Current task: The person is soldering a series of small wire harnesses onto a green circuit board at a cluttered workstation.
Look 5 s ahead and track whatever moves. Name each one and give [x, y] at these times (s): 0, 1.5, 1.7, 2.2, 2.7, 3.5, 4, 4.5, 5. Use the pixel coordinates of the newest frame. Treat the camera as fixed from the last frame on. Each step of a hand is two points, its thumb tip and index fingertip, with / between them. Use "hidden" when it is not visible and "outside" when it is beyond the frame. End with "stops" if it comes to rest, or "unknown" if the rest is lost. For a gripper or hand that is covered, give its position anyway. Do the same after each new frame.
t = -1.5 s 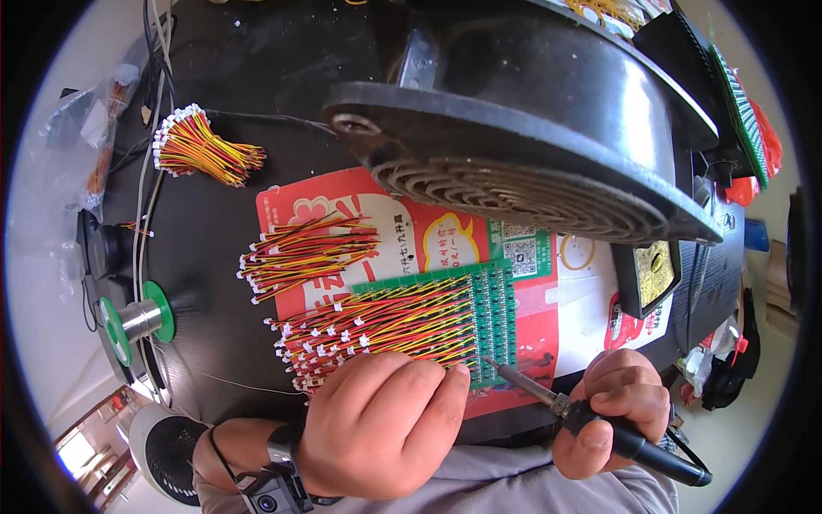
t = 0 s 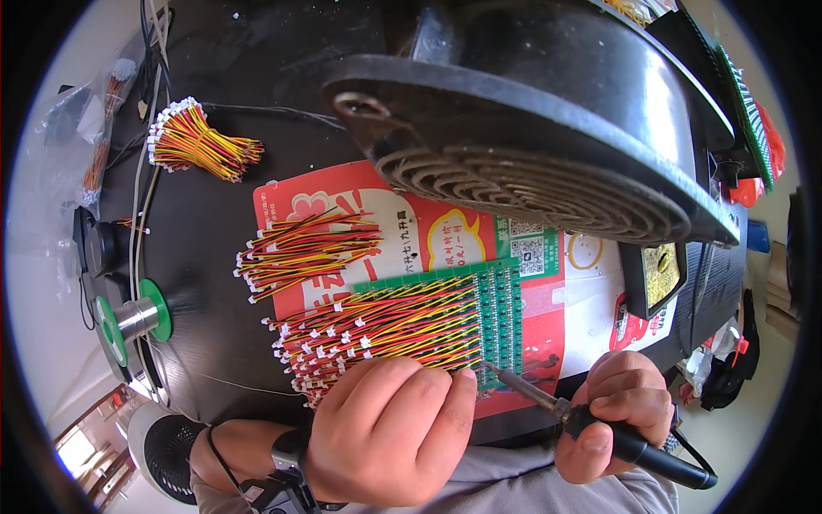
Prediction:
red, yellow and black wire harness: hidden hidden hidden hidden hidden hidden [376, 457] [463, 446] [493, 408]
left hand: [441, 394]/[463, 376] [443, 394]/[462, 376] [442, 396]/[464, 376] [442, 398]/[464, 376] [441, 394]/[460, 372] [251, 306]/[240, 302] [352, 423]/[350, 429] [441, 434]/[454, 429] [460, 411]/[471, 404]
right hand: [577, 442]/[601, 405] [568, 445]/[597, 407] [578, 441]/[603, 404] [584, 438]/[605, 404] [594, 442]/[613, 406] [599, 427]/[614, 398] [578, 431]/[611, 402] stops

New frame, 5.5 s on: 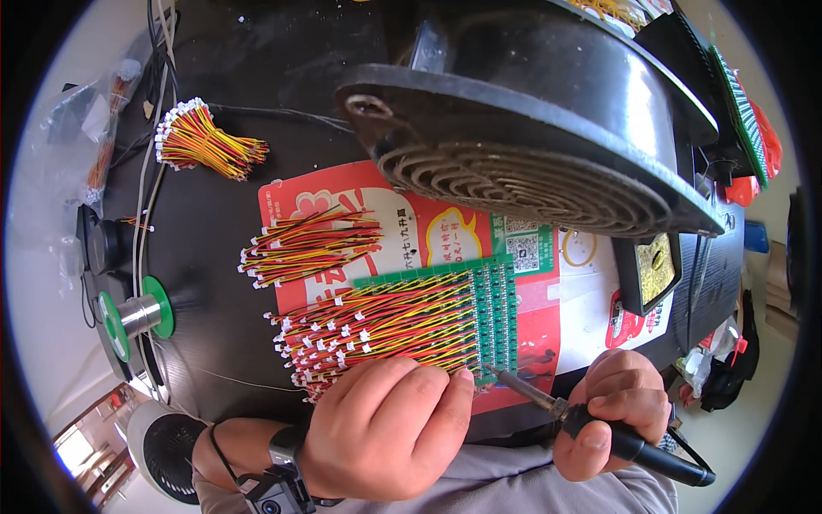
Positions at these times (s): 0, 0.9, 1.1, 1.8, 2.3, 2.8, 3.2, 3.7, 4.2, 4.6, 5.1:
black-handled soldering iron: [582, 421] [584, 424] [582, 425] [574, 425] [575, 425] [663, 405] [709, 296] [736, 347] [582, 426] stops
right hand: [575, 437]/[596, 404] [587, 440]/[603, 406] [586, 439]/[603, 408] [565, 434]/[590, 408] [572, 438]/[594, 411] [675, 455]/[703, 392] [694, 316]/[733, 288] [709, 394]/[738, 346] [581, 445]/[603, 406] [575, 445]/[597, 404] [573, 444]/[595, 403]

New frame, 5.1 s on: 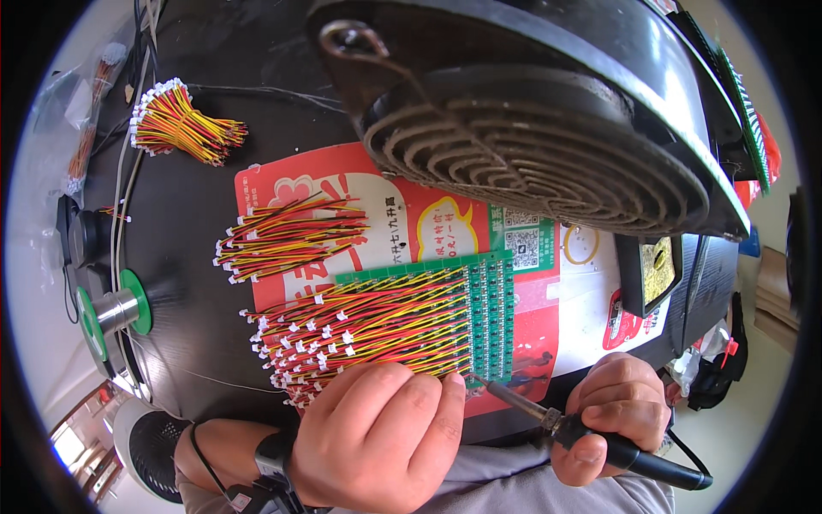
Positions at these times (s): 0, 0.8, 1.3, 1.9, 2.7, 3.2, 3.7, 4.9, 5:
black-handled soldering iron: [575, 432] [598, 421] [598, 424] [593, 424] [589, 428] [589, 431] [581, 435] stops
red, yellow and black wire harness: hidden hidden hidden [335, 457] [443, 446] [448, 386] [438, 383] stops
left hand: [438, 404]/[460, 380] [219, 280]/[222, 246] [216, 254]/[222, 224] [322, 388]/[341, 392] [428, 423]/[456, 418] [445, 409]/[467, 397] [433, 404]/[453, 387] stops
right hand: [573, 453]/[595, 409] [610, 441]/[616, 401] [610, 438]/[615, 400] [576, 433]/[615, 400] [580, 449]/[608, 406] [592, 456]/[607, 413] [586, 450]/[602, 415] [595, 454]/[605, 416] [594, 453]/[605, 416]

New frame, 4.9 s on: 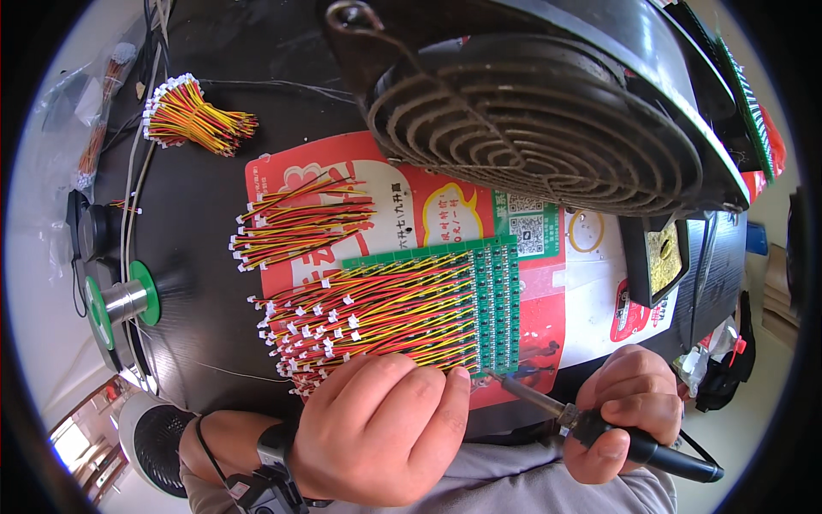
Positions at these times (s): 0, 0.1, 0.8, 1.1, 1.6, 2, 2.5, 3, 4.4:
left hand: [440, 394]/[466, 372] [440, 394]/[464, 373] [433, 398]/[457, 379] [442, 395]/[465, 376] [441, 397]/[464, 376] [436, 395]/[455, 380] [443, 400]/[458, 379] [442, 399]/[455, 379] [414, 397]/[417, 335]
right hand: [601, 446]/[611, 406] [600, 445]/[612, 407] [580, 445]/[598, 410] [579, 447]/[596, 411] [595, 448]/[609, 411] [583, 445]/[602, 411] [581, 450]/[598, 412] [593, 447]/[604, 413] [587, 432]/[616, 403]

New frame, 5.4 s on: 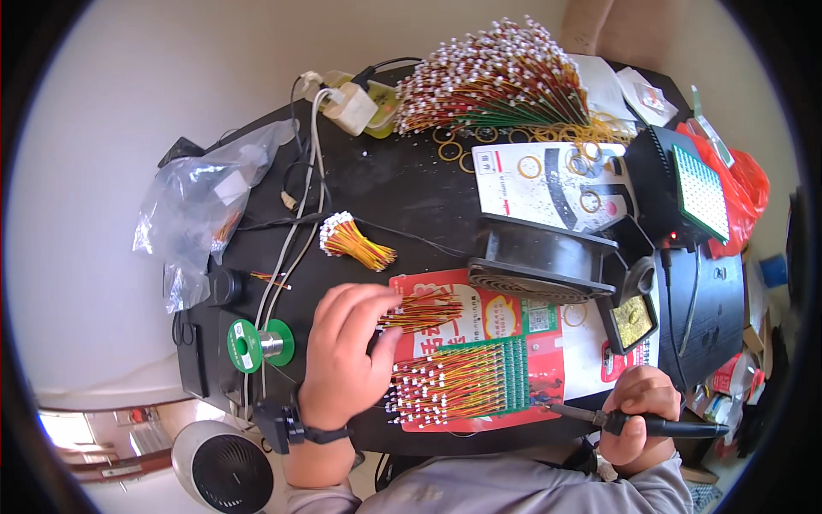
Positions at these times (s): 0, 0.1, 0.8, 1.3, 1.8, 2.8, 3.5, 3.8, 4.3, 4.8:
black-handled soldering iron: [616, 423] [612, 420] [612, 419] [606, 411] [606, 414] [622, 396] [619, 395] [609, 408] [596, 406] [586, 406]
green circuit board with attached wires: [479, 378] [479, 378] [479, 378] [479, 378] [479, 378] [486, 391] stops
red, yellow and black wire harness: hidden hidden hidden hidden [408, 317] [501, 391] [487, 378] [507, 377] [487, 359] [489, 369]
left hand: [398, 335]/[393, 302] [399, 331]/[398, 297] [396, 335]/[407, 303] [378, 327]/[385, 313] [369, 332]/[380, 325] [469, 390]/[484, 376] [481, 376]/[488, 362] [489, 380]/[500, 366] [474, 376]/[492, 357] [476, 385]/[495, 369]
right hand: [616, 421]/[625, 402] [615, 420]/[623, 401] [625, 424]/[623, 405] [619, 415]/[622, 395] [618, 416]/[621, 396] [641, 413]/[640, 376] [627, 419]/[642, 377] [614, 417]/[633, 390] [593, 418]/[617, 393] [573, 420]/[600, 391]

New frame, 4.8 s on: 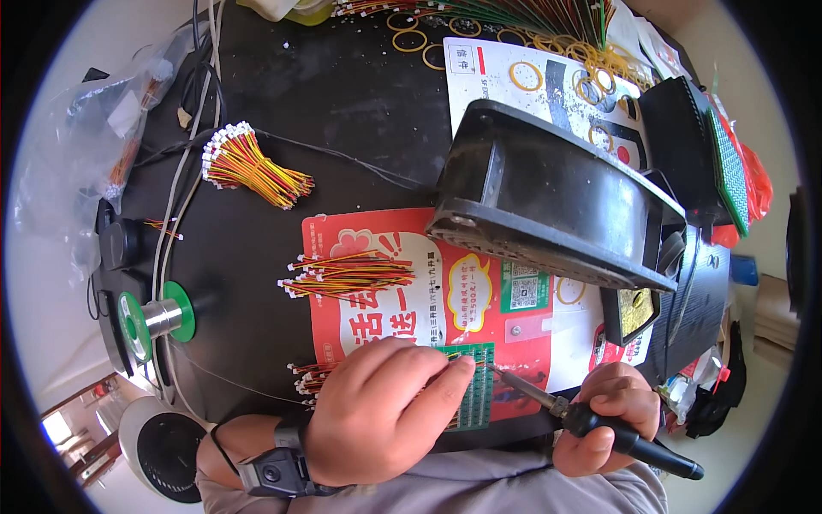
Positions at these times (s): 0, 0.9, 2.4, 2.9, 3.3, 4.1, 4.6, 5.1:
black-handled soldering iron: [582, 420] [559, 410] [561, 409] [557, 408] [555, 406] [560, 411] stops
red, yellow and black wire harness: [452, 360] [446, 355] stops
right hand: [565, 439]/[599, 400] [542, 430]/[578, 394] [555, 437]/[584, 393] [544, 431]/[578, 394] [541, 429]/[576, 393] [547, 429]/[579, 394] [542, 429]/[577, 393] [553, 429]/[581, 394]

